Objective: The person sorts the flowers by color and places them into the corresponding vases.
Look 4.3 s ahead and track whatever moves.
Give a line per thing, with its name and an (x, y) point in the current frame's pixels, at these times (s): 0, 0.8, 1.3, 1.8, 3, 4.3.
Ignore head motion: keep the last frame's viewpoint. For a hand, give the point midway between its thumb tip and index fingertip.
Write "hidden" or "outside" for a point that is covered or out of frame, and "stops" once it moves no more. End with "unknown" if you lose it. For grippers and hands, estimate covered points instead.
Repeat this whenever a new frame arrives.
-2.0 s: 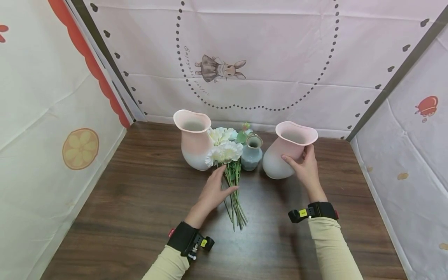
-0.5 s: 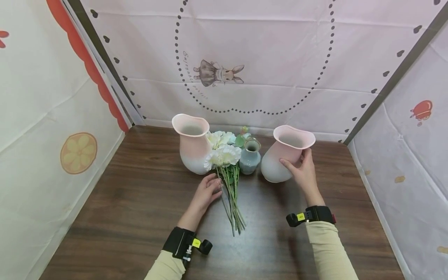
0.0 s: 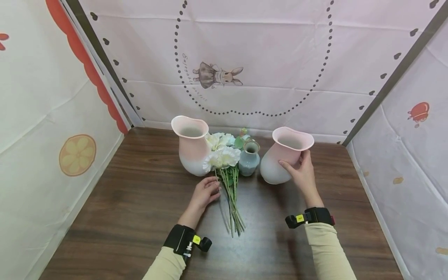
white flower with long stem: (219, 140) (219, 140) (220, 135) (226, 127) (228, 109) (189, 53)
left hand: (209, 180) (211, 180) (211, 177) (213, 172) (215, 163) (189, 127)

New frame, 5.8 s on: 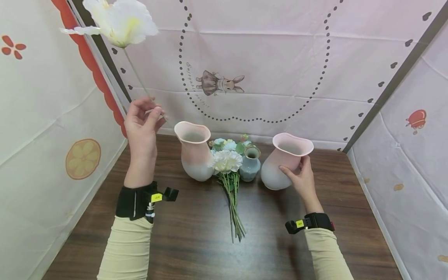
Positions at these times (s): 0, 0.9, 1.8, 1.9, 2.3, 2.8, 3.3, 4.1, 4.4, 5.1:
white flower with long stem: (120, 24) (98, 30) (110, 44) (118, 49) (151, 63) (164, 98) (178, 121) (206, 137) stops
left hand: (149, 103) (142, 105) (151, 111) (156, 114) (168, 122) (170, 125) (165, 126) (161, 136) (161, 142) (161, 159)

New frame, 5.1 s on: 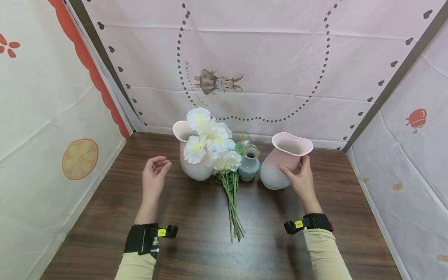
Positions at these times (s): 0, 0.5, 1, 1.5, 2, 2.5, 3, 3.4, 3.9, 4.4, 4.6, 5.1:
left hand: (159, 159) (167, 167) (181, 174) (193, 177) (203, 180) (207, 180) (211, 182) (212, 182) (213, 183) (214, 183) stops

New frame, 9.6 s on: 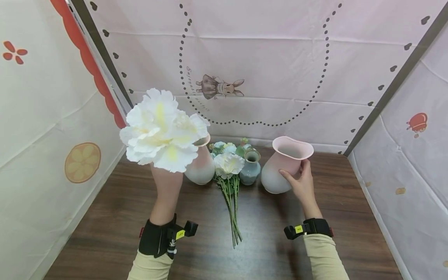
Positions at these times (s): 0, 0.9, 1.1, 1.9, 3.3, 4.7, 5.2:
white flower with long stem: hidden (176, 117) (176, 120) (195, 125) stops

